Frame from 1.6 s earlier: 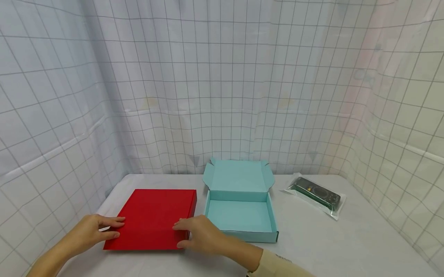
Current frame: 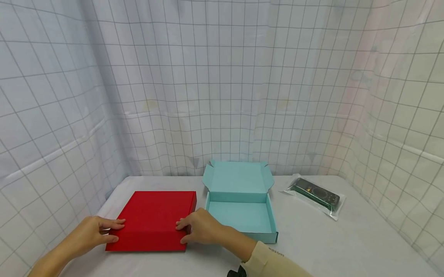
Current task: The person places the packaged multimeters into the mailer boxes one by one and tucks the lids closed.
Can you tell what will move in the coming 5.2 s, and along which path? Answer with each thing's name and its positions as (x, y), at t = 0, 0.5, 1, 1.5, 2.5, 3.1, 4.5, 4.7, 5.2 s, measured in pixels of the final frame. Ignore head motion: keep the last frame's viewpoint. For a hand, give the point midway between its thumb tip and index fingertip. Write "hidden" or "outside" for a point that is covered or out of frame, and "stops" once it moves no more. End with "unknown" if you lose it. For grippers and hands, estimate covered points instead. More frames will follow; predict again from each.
red mailer box: (154, 221) (154, 221) (155, 219) (155, 218) (155, 217) (160, 206) (164, 196) stops
left hand: (115, 233) (116, 232) (116, 231) (116, 231) (116, 231) (124, 217) (134, 198) (136, 195) (142, 187)
right hand: (170, 234) (170, 234) (170, 233) (170, 234) (170, 232) (173, 218) (176, 200) (178, 198) (186, 190)

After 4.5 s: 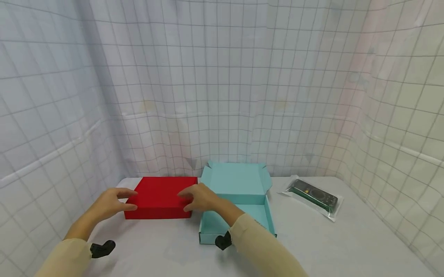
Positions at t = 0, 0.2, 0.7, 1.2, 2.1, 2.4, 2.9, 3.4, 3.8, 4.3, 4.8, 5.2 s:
left hand: (131, 200) (133, 197) (139, 189) (152, 187) (174, 192) (179, 195) (188, 203) (196, 211) (201, 215) (199, 214) (198, 220) (198, 223)
right hand: (174, 202) (176, 199) (184, 192) (191, 188) (210, 189) (218, 188) (231, 187) (248, 184) (262, 182) (274, 182) (289, 183) (297, 184)

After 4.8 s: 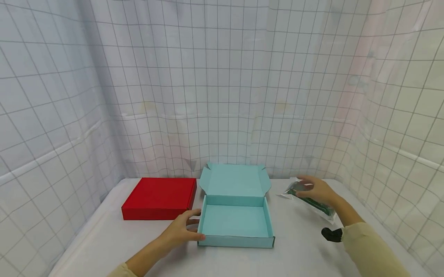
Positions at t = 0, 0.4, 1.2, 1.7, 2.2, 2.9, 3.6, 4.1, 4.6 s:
multimeter in clear plastic bag: (312, 200) (312, 200) (312, 200) (311, 198) (311, 198) (312, 198) (317, 190) (317, 184) (312, 182)
right hand: (288, 186) (297, 186) (307, 192) (307, 195) (306, 198) (306, 197) (312, 189) (312, 184) (306, 181)

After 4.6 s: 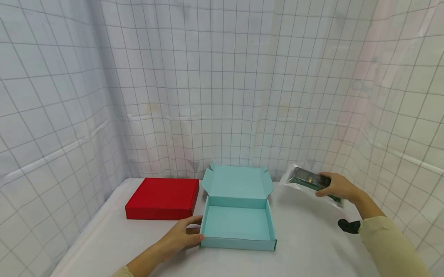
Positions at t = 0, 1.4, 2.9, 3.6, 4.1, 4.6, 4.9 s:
multimeter in clear plastic bag: (314, 184) (288, 185) (255, 199) (247, 206) (242, 211) (239, 213) (237, 214)
right hand: (309, 184) (284, 185) (250, 200) (242, 205) (237, 210) (233, 212) (231, 214)

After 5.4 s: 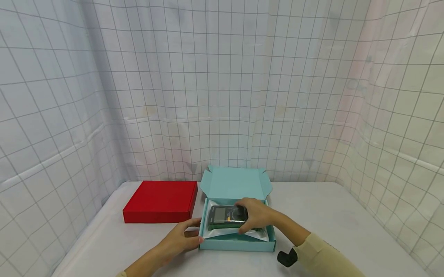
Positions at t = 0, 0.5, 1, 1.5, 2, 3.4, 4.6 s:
left hand: (196, 229) (196, 229) (195, 229) (196, 228) (195, 228) (183, 172) (201, 177)
right hand: (228, 217) (228, 219) (230, 221) (231, 222) (233, 212) (258, 177) (258, 181)

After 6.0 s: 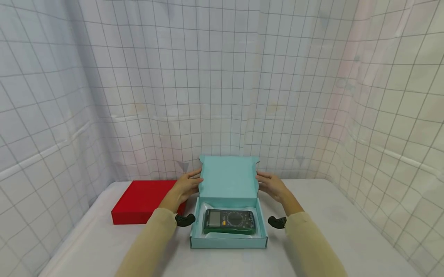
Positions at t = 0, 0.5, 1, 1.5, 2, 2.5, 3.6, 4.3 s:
left hand: (195, 174) (193, 175) (194, 175) (193, 176) (193, 178) (194, 181) (194, 188) (193, 192)
right hand: (249, 174) (249, 174) (250, 174) (250, 175) (250, 178) (249, 181) (250, 187) (252, 194)

